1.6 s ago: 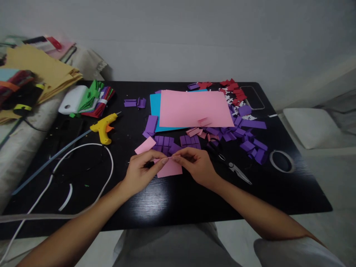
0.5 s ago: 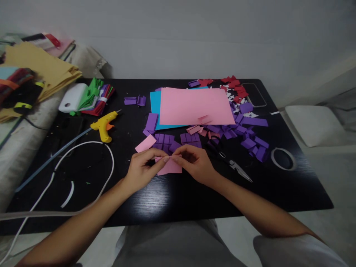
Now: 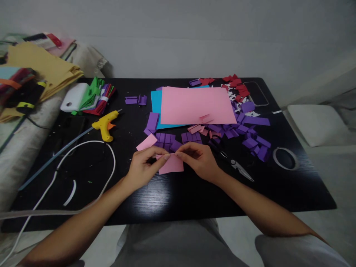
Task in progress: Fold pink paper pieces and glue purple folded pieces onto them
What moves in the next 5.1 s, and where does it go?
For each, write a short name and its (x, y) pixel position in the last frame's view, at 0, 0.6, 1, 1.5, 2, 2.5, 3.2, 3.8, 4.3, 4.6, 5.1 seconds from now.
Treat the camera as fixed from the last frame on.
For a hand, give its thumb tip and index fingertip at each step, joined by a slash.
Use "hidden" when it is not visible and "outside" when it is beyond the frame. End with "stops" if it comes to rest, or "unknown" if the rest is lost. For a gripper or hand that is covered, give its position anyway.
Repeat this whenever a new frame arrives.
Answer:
small creased pink paper sheet: (171, 164) (175, 164) (176, 163) (175, 163) (167, 163) (170, 165) (174, 163) (169, 167) (162, 160) (164, 161) (171, 155)
left hand: (167, 156)/(168, 156) (168, 156)/(168, 157) (168, 156)/(167, 155) (165, 154)/(166, 156) (161, 152)/(160, 154) (165, 155)/(165, 158) (162, 154)/(161, 157) (167, 158)/(167, 160) (159, 150)/(157, 153) (163, 151)/(161, 154) (154, 148)/(167, 147)
right hand: (175, 154)/(176, 155) (173, 156)/(173, 156) (175, 154)/(175, 155) (175, 155)/(174, 156) (178, 155)/(179, 155) (174, 156)/(174, 158) (177, 152)/(177, 155) (173, 159)/(173, 160) (179, 151)/(179, 145) (178, 161)/(172, 153) (178, 148)/(178, 149)

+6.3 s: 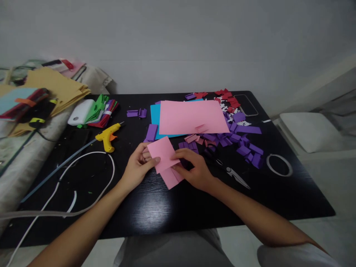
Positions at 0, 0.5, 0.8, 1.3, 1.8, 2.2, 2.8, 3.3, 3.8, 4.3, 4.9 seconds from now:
small creased pink paper sheet: (165, 159) (163, 156) (166, 156) (165, 164) (165, 168) (169, 177) (169, 173) (169, 174) (170, 176) (172, 177) (172, 179)
left hand: (162, 158)/(157, 146) (159, 161)/(152, 146) (156, 159)/(151, 141) (158, 164)/(167, 156) (160, 164)/(165, 158) (151, 167)/(164, 157) (165, 162)/(161, 167) (164, 168)/(162, 171) stops
right hand: (173, 165)/(170, 159) (173, 165)/(177, 146) (178, 157)/(177, 149) (174, 160)/(171, 146) (175, 162)/(170, 157) (172, 163)/(169, 156) (176, 166)/(171, 166) (176, 167)/(170, 167) (174, 167)/(168, 169) (174, 166)/(168, 168) (174, 166)/(170, 166)

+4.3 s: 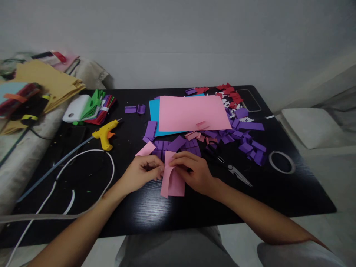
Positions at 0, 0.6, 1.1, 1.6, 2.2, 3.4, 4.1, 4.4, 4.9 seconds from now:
small creased pink paper sheet: (172, 176) (173, 178) (172, 187) (175, 176) (173, 175) (174, 185) (177, 186) stops
left hand: (165, 169)/(164, 173) (162, 168)/(161, 172) (164, 176)/(175, 173) (164, 177)/(168, 166) (166, 178)/(166, 168) (166, 190)/(167, 189) (166, 188)/(165, 189) (164, 188)/(166, 190) (167, 190)/(168, 188)
right hand: (175, 165)/(169, 166) (174, 165)/(170, 164) (168, 171)/(166, 163) (170, 168)/(165, 163) (170, 169)/(170, 164) (169, 182)/(169, 176) (173, 179)/(170, 172) (172, 182)/(171, 173) (173, 180)/(173, 172)

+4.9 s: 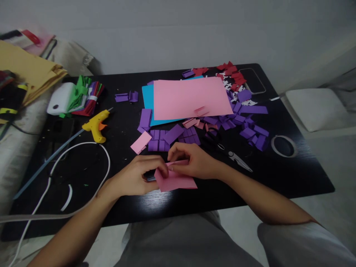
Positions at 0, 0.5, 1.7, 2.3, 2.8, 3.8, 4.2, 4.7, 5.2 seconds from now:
small creased pink paper sheet: (175, 178) (173, 167) (166, 174) (168, 180) (163, 185) (164, 186) (167, 185) (167, 186) (165, 183)
left hand: (165, 180)/(166, 179) (158, 175)/(165, 169) (157, 164)/(159, 175) (165, 170)/(158, 170) (163, 168)/(167, 167) (165, 164)/(165, 164) (164, 165)/(165, 166) (163, 170)/(166, 172) (166, 167)/(167, 167)
right hand: (170, 170)/(170, 162) (183, 154)/(170, 161) (181, 177)/(177, 183) (173, 197)/(184, 183) (169, 218)/(176, 196) (171, 164)/(163, 162) (176, 166)/(169, 162) (174, 168)/(168, 166) (174, 171)/(169, 167)

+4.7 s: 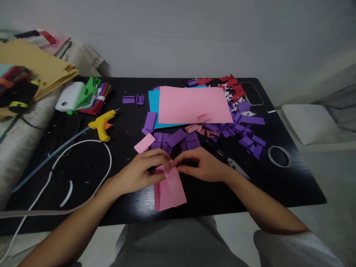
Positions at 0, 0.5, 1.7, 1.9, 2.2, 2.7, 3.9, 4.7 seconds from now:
small creased pink paper sheet: (169, 187) (167, 184) (160, 191) (159, 191) (161, 191) (160, 191) stops
left hand: (166, 172)/(169, 173) (169, 169)/(170, 169) (170, 174)/(167, 170) (170, 176)/(167, 170) (167, 172)/(168, 173) (167, 172)/(167, 172) (167, 168)/(165, 163) (167, 172)/(167, 171)
right hand: (176, 170)/(171, 167) (176, 173)/(171, 169) (177, 184)/(171, 173) (177, 183)/(170, 171) (175, 179)/(170, 172) (175, 176)/(172, 172) (175, 180)/(169, 164) (175, 185)/(173, 173)

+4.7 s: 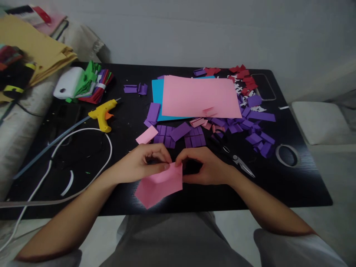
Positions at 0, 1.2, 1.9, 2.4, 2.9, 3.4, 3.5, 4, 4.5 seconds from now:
small creased pink paper sheet: (160, 185) (166, 195) (173, 196) (174, 195) (168, 168) (166, 171) (164, 172) (164, 167) (169, 158)
left hand: (169, 167)/(170, 166) (175, 180)/(170, 181) (176, 181)/(170, 184) (180, 184)/(168, 181) (177, 154)/(166, 157) (178, 159)/(170, 159) (178, 161)/(172, 162) (178, 157)/(171, 160) (152, 166)/(168, 150)
right hand: (178, 180)/(176, 167) (180, 191)/(177, 177) (180, 179)/(181, 176) (185, 175)/(185, 177) (185, 165)/(183, 144) (179, 165)/(176, 151) (178, 166)/(175, 154) (179, 171)/(181, 162) (181, 165)/(183, 162)

